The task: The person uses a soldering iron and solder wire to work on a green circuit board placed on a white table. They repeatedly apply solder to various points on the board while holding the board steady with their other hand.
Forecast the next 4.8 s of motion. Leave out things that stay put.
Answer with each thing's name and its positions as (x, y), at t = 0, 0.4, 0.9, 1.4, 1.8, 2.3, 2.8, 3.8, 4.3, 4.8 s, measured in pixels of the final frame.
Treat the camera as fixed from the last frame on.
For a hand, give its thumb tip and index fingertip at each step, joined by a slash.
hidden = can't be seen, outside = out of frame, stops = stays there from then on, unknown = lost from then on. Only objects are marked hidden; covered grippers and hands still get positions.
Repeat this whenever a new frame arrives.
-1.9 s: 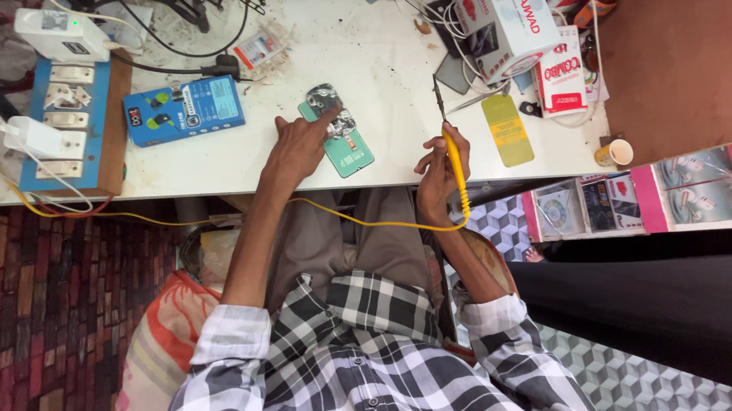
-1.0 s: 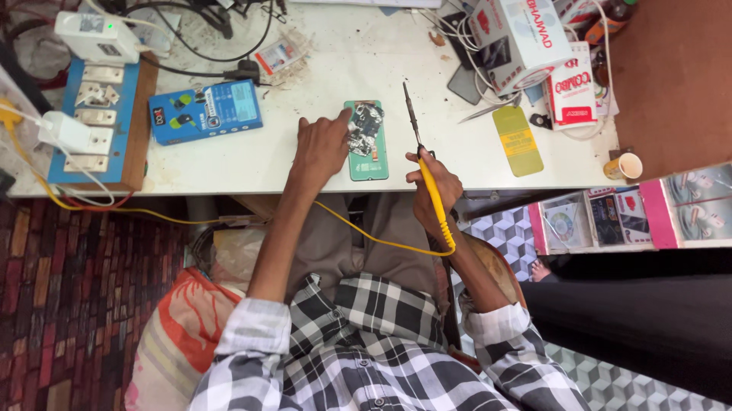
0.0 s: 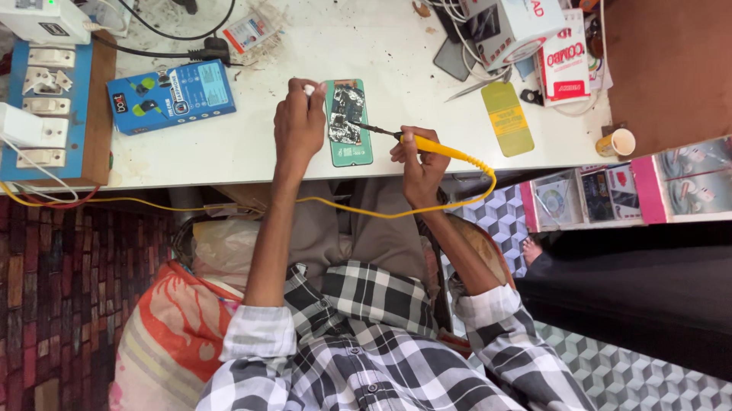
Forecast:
yellow soldering iron: (422, 144) (418, 139) (420, 137) (440, 134) (435, 139) (437, 137) (432, 133) (424, 138) (434, 118) (438, 111)
black and silver circuit board: (345, 115) (347, 106) (343, 103) (335, 98) (340, 106) (339, 110) (341, 117) (339, 113) (337, 111) (328, 118)
small white-capped screwdriver: (309, 91) (302, 132) (294, 176) hidden hidden hidden (310, 116) (307, 79) (293, 83) (291, 82)
left hand: (325, 87)/(316, 89) (344, 131)/(313, 112) (353, 130)/(317, 124) (341, 135)/(326, 127) (355, 124)/(349, 127) (362, 136)/(354, 144) (331, 118)/(308, 95) (320, 78)/(321, 82) (307, 80)/(310, 75) (303, 81)/(294, 46)
right hand: (406, 133)/(405, 126) (401, 128)/(403, 121) (406, 127)/(410, 117) (427, 120)/(429, 113) (423, 122)/(426, 116) (423, 123)/(430, 114) (420, 129)/(429, 114) (427, 124)/(412, 126) (419, 118)/(423, 105) (425, 110)/(426, 99)

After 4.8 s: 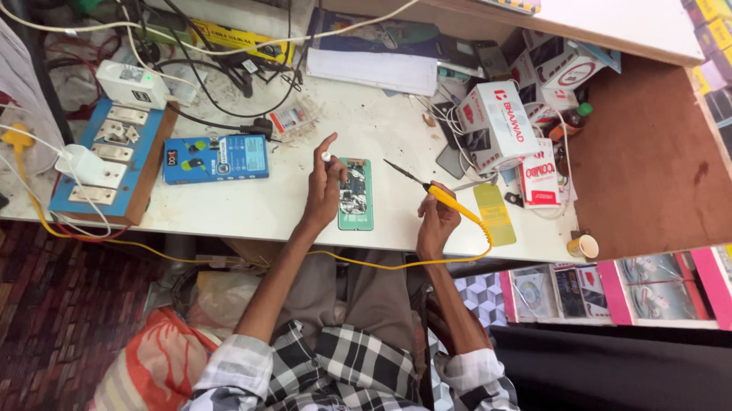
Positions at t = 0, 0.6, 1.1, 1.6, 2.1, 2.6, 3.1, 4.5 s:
yellow soldering iron: (441, 195) (440, 207) (431, 207) (426, 209) (413, 191) (412, 193) (415, 202) (448, 217)
small white-capped screwdriver: (327, 161) (332, 164) (335, 166) (337, 169) (335, 164) (332, 168) (341, 172) (351, 161)
left hand: (338, 161)/(334, 136) (341, 168)/(328, 132) (346, 167)/(334, 135) (345, 171)/(333, 136) (343, 166)/(331, 135) (341, 171)/(340, 156) (342, 180)/(342, 162) (351, 159)/(358, 149)
right hand: (431, 194)/(432, 185) (431, 196)/(425, 199) (419, 198)/(416, 199) (410, 200)/(411, 201) (398, 184)/(401, 194) (398, 184)/(402, 193) (400, 192)/(403, 198) (461, 206)/(439, 208)

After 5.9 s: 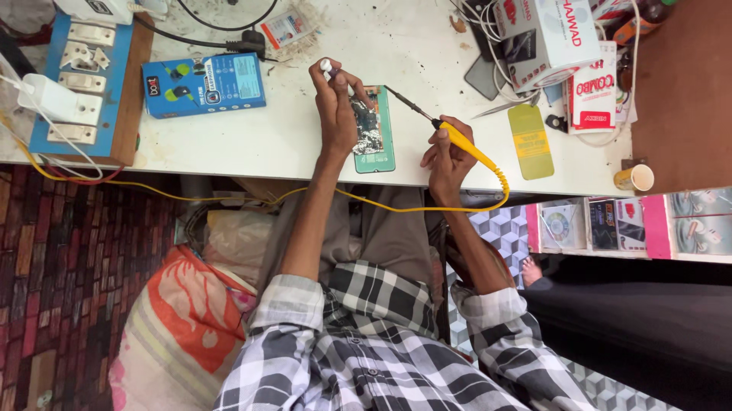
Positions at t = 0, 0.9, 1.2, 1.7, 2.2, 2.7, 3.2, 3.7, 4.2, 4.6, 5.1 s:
yellow soldering iron: (453, 135) (447, 142) (447, 140) (455, 145) stops
small white-capped screwdriver: (329, 73) (339, 79) (340, 78) (343, 74) stops
left hand: (339, 73)/(344, 67) (350, 79)/(351, 74) (352, 80)/(354, 74) (352, 83)/(355, 72) (356, 79)/(357, 72) (356, 78)/(357, 70) (354, 77)/(357, 69) (356, 77)/(350, 53) (355, 76)/(352, 55) (354, 75)/(357, 66) (354, 75)/(357, 67)
right hand: (444, 129)/(444, 117) (426, 128)/(435, 123) (434, 128)/(437, 128) (441, 125)/(437, 132) (438, 128)/(436, 135) (436, 127)/(434, 135) (439, 127)/(437, 136) stops

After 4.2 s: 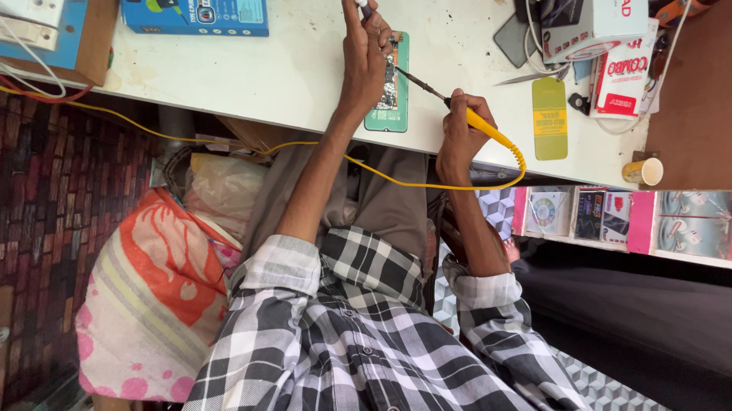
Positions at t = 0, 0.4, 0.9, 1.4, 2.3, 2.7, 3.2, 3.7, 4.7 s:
yellow soldering iron: (470, 116) (471, 115) (470, 114) (469, 115) (471, 117) (472, 116) (472, 116) (471, 117) (482, 100)
left hand: (377, 17)/outside (376, 15)/(380, 5) (376, 15)/(380, 6) (378, 13)/(380, 6) (376, 17)/outside (377, 17)/outside (378, 17)/outside (379, 17)/outside (376, 12)/outside
right hand: (459, 91)/(455, 105) (459, 90)/(455, 104) (459, 89)/(456, 104) (458, 91)/(456, 106) (459, 91)/(457, 106) (461, 91)/(459, 108) (461, 91)/(459, 107) (460, 91)/(459, 107) (465, 94)/(476, 84)

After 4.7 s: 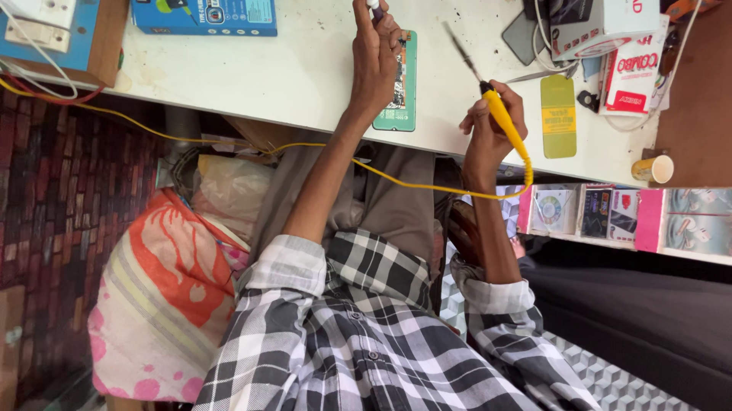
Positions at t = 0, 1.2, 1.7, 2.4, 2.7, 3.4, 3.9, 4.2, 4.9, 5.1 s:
right hand: (478, 98)/(489, 87) (486, 82)/(470, 87) (484, 82)/(468, 88) (484, 83)/(470, 94) (484, 87)/(471, 95) (483, 86)/(468, 95) (486, 87)/(470, 93) (483, 85)/(468, 93) (483, 89)/(469, 99) (482, 91)/(469, 100)

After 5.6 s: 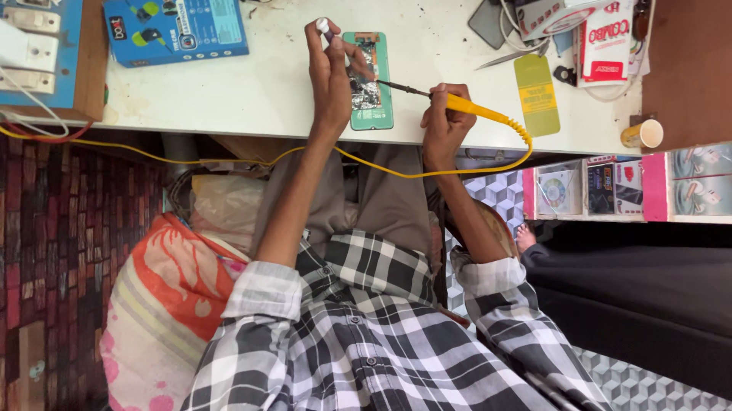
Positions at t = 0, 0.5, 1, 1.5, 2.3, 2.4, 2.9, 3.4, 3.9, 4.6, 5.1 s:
small white-capped screwdriver: (327, 33) (326, 29) (341, 28) hidden hidden hidden hidden (339, 34) (335, 22) stops
left hand: (333, 35)/(341, 30) (331, 39)/(341, 25) (348, 38)/(344, 9) (359, 44)/(361, 51) (354, 41)/(358, 47) (353, 41)/(359, 47) (355, 40)/(358, 53) (346, 36)/(349, 26) (343, 32)/(344, 13) stops
right hand: (441, 86)/(434, 94) (440, 86)/(434, 96) (452, 86)/(442, 97) (453, 85)/(441, 94) (458, 86)/(444, 100) (458, 86)/(444, 99) (455, 82)/(440, 92) (464, 85)/(449, 97) (442, 87)/(442, 101) (441, 87)/(442, 99) (438, 88)/(437, 95)

